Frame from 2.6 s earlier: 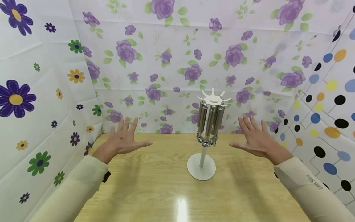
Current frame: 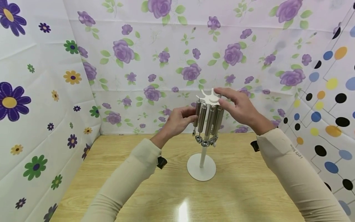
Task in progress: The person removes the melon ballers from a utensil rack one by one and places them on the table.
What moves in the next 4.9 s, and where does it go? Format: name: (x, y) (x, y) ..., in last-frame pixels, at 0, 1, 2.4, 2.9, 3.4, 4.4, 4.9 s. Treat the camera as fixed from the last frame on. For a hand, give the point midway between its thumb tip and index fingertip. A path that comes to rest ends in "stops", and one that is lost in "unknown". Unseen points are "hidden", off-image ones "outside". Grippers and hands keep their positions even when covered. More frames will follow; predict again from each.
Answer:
steel melon baller with oval scoop: (197, 116) (179, 119) (157, 138) (164, 150) (170, 161) (174, 169) (174, 170)
left hand: (196, 114) (179, 117) (157, 134) (164, 144) (170, 154) (174, 161) (175, 162)

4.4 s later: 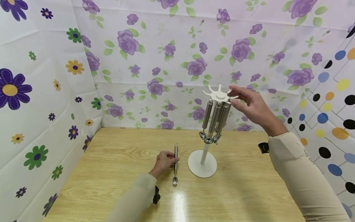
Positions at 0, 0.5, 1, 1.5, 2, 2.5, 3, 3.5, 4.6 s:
steel melon baller with round scoop: hidden hidden hidden hidden hidden (205, 117) (202, 116) (193, 116) (178, 143)
left hand: (176, 157) (176, 158) (175, 160) (175, 154) (187, 131) (203, 118) (201, 117) (192, 118) (178, 142)

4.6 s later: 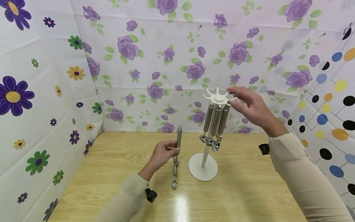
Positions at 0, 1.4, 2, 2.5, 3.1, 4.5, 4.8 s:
steel melon baller with round scoop: (178, 146) (168, 157) (164, 161) (162, 166) (164, 168) stops
left hand: (178, 145) (169, 154) (166, 159) (163, 162) (163, 166) stops

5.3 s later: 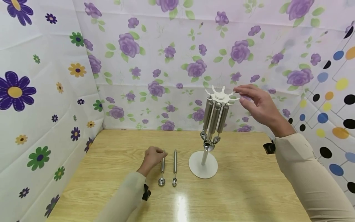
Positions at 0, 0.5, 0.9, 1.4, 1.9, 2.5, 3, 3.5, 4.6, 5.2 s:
steel melon baller with round scoop: hidden hidden hidden (205, 118) (205, 118) (198, 114) (188, 125) (178, 138) (165, 149) (160, 153)
left hand: (164, 152) (181, 133) (192, 124) (200, 119) (203, 120) (196, 117) (187, 127) (178, 138) (165, 149) (160, 153)

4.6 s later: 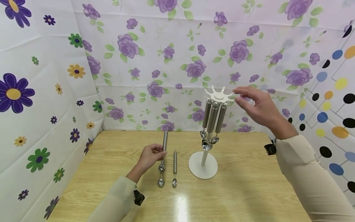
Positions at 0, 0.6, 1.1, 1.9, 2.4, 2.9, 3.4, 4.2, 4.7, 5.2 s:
steel melon baller with round scoop: (164, 150) (160, 154) (158, 157) (153, 162) (152, 166) (151, 166) (151, 167) (152, 167) (153, 171) (153, 171)
left hand: (164, 149) (160, 153) (157, 157) (153, 162) (152, 164) (151, 164) (150, 165) (148, 161) (167, 146) (191, 123)

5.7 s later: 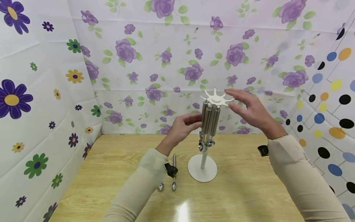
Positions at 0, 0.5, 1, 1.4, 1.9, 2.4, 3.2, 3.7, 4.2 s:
steel melon baller with round scoop: (203, 120) (202, 119) (196, 117) (190, 116) (180, 128) (171, 139) (158, 155) (150, 160) (144, 164)
left hand: (199, 120) (200, 120) (193, 118) (187, 118) (178, 129) (169, 137) (157, 150) (149, 155) (144, 158)

